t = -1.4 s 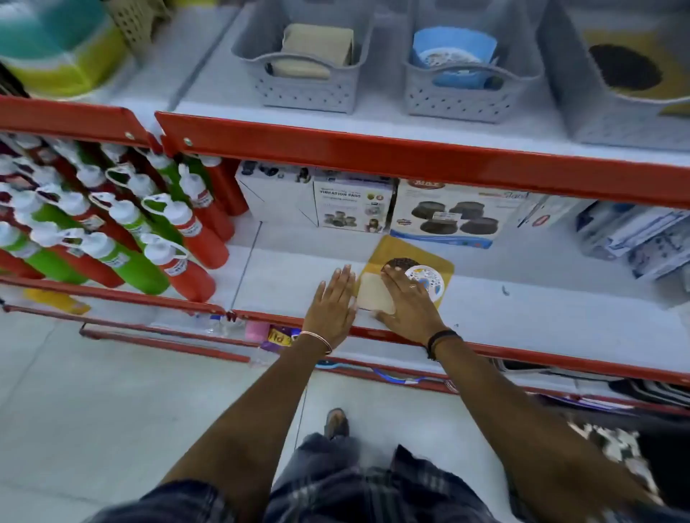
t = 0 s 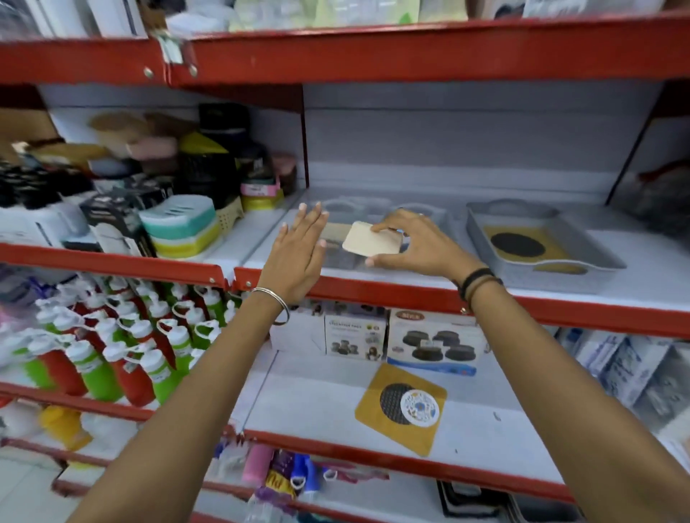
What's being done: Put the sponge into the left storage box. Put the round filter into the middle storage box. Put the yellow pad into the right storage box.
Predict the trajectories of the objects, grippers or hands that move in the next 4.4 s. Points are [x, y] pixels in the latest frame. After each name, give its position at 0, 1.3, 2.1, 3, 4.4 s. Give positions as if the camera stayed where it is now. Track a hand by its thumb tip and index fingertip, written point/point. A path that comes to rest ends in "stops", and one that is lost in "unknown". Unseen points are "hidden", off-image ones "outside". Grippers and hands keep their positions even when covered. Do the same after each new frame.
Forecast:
beige square sponge: [371, 239] [331, 233] stops
round white filter: [419, 408] [419, 408] [415, 411] [456, 227] [414, 240]
left hand: [321, 240]/[324, 212] [369, 333]/[381, 321] [386, 427]/[379, 401] [415, 238]/[413, 204] [386, 390]/[381, 377]
right hand: [367, 264]/[372, 231] [403, 333]/[399, 324] [410, 428]/[423, 403] [450, 253]/[456, 222] [436, 410]/[436, 401]

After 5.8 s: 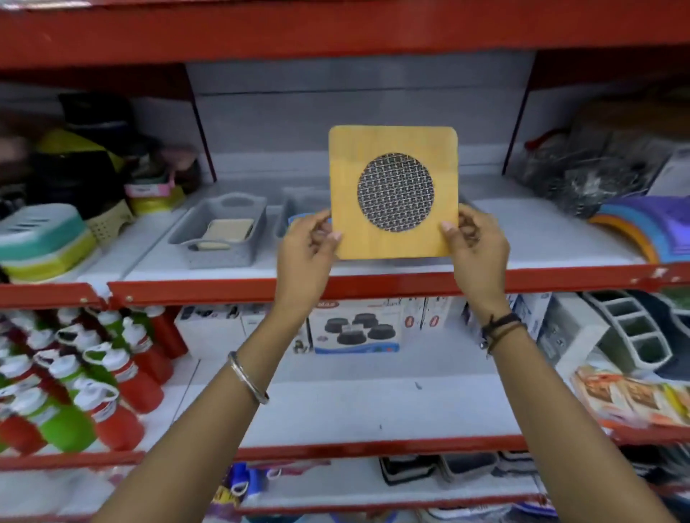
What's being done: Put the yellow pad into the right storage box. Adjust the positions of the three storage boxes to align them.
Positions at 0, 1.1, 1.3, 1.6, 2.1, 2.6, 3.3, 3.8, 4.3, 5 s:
yellow square pad with black mesh center: [395, 192] [417, 219] stops
small gray perforated storage box: [219, 234] [219, 234] [219, 234] [219, 234] [219, 234] [219, 234] [219, 234] [223, 237] [209, 235] [208, 247]
small gray perforated storage box: [302, 216] [302, 216] [302, 216] [302, 216] [302, 216] [302, 216] [302, 216] [302, 216] [305, 230] [313, 241]
left hand: [336, 232]/[333, 211] [399, 229]/[400, 229] [405, 230]/[405, 232] [329, 211]/[329, 194] [309, 238]/[310, 223] [297, 220]/[308, 229] [209, 249]/[217, 217] [198, 217]/[203, 205] [201, 241]/[209, 255] [300, 245]/[307, 246]
right hand: [446, 222]/[450, 208] [432, 235]/[425, 223] [430, 236]/[424, 224] [368, 201]/[366, 192] [323, 237]/[321, 219] [335, 217]/[323, 228] [230, 240]/[234, 211] [252, 211]/[246, 210] [281, 246]/[292, 252] [378, 216]/[384, 228]

